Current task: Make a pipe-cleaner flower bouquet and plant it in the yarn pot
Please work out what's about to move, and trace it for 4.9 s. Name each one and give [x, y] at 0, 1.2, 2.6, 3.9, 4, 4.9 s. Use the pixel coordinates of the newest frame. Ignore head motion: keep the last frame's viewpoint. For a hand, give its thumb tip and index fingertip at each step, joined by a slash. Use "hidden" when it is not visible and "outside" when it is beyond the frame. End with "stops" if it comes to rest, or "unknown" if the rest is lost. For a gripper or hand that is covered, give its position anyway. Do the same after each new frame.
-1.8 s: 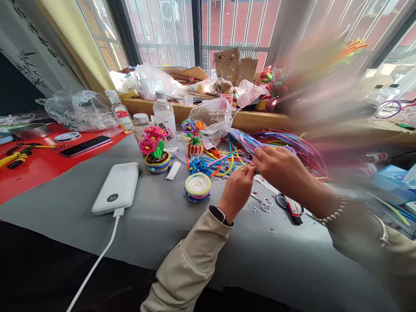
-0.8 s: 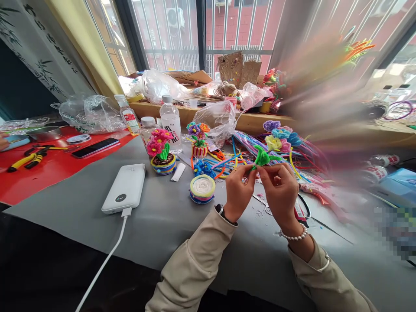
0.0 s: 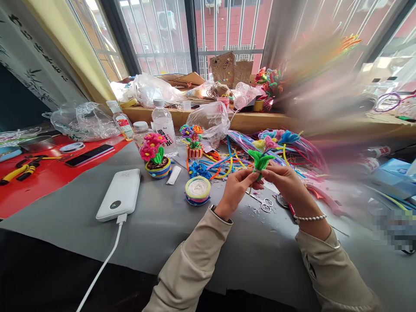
pipe-cleaner flower bouquet: [267, 151] [268, 152] [259, 156] [257, 153] [259, 152] [237, 150]
left hand: [261, 174]/[261, 176] [261, 178]/[263, 186] [258, 173]/[259, 171] stops
right hand: [262, 172]/[260, 180] [263, 174]/[267, 186] [260, 174]/[260, 184] [250, 179]/[243, 181] [251, 179]/[244, 182] [254, 178]/[248, 188]

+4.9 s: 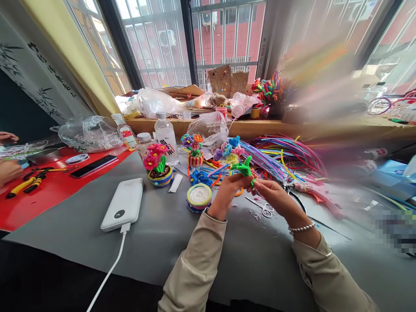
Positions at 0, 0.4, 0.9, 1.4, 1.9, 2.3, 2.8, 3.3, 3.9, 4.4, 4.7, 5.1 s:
pipe-cleaner flower bouquet: [237, 157] [238, 158] [242, 154] [239, 156] [234, 156] [228, 159] [225, 163] [224, 164] [225, 164] stops
small silver scissors: [263, 209] [263, 209] [263, 209] [263, 209] [263, 207] [263, 207] [261, 186] [259, 193] stops
left hand: [254, 178]/[257, 177] [254, 177]/[255, 175] [251, 177]/[249, 172] [248, 175]/[248, 171] [245, 173]/[244, 169] [244, 171]/[242, 170] [241, 168]/[240, 168] [242, 168]/[240, 168] [245, 169]/[243, 171] [247, 170]/[246, 172] stops
right hand: [254, 184]/[248, 194] [251, 187]/[248, 197] [248, 188]/[244, 193] [250, 186]/[245, 194] [270, 210]/[271, 208] [275, 213]/[274, 216] [263, 194]/[259, 196] [256, 200]/[248, 209] [251, 200]/[254, 210] [250, 197]/[259, 210] [248, 198]/[261, 209] [249, 197]/[263, 210]

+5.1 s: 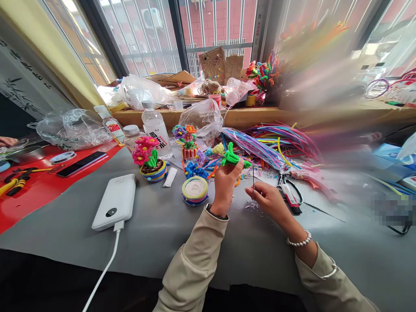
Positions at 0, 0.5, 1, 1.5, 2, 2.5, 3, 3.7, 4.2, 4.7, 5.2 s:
right hand: [245, 188]/[260, 200] [246, 188]/[256, 203] [246, 189]/[256, 202] [247, 189]/[259, 203] [248, 188]/[261, 204] [251, 191]/[256, 202] [248, 190]/[257, 207] [245, 194]/[248, 202] [241, 194]/[252, 202] stops

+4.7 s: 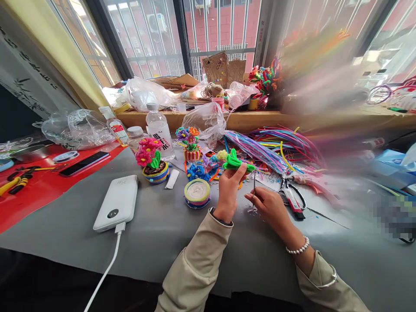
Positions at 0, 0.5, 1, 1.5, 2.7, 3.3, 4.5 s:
right hand: [245, 193]/[255, 204] [247, 193]/[257, 205] [246, 191]/[255, 207] [253, 191]/[252, 214] [252, 193]/[250, 206] [248, 192]/[256, 209] [248, 194]/[258, 210]

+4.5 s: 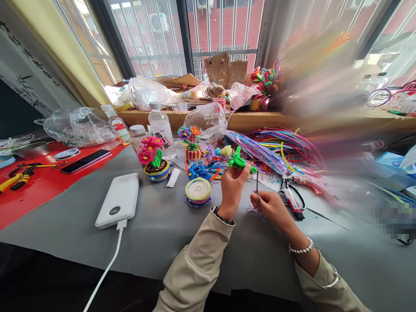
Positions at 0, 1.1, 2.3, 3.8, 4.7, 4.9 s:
pipe-cleaner flower bouquet: [229, 157] [229, 156] [257, 154] [264, 152] [266, 150] [268, 150]
small silver scissors: [257, 185] [258, 185] [256, 204] stops
left hand: [250, 166]/[247, 168] [251, 165]/[247, 169] [264, 180]/[252, 168] [258, 184]/[262, 189] [261, 190]/[255, 182] [258, 191]/[255, 184]
right hand: [249, 194]/[259, 210] [249, 193]/[260, 213] [260, 174]/[261, 183] [257, 178]/[261, 181] [256, 179]/[264, 185] [255, 179]/[264, 185]

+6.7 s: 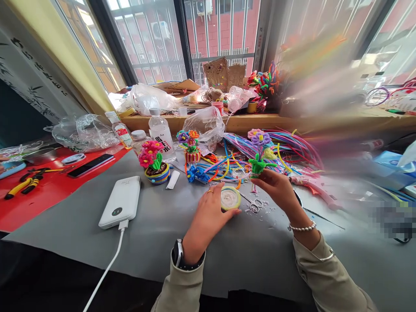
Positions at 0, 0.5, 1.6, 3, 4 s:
pipe-cleaner flower bouquet: [260, 151] [246, 156] [238, 153] [225, 163] [223, 166]
left hand: [237, 209]/[225, 184] [258, 179]/[251, 166] [248, 173]/[237, 160] [229, 185]/[221, 170] [228, 187]/[219, 175]
right hand: [251, 180]/[257, 183] [248, 188]/[249, 187] [247, 181]/[246, 183] [224, 196]/[229, 197] [226, 198]/[226, 197]

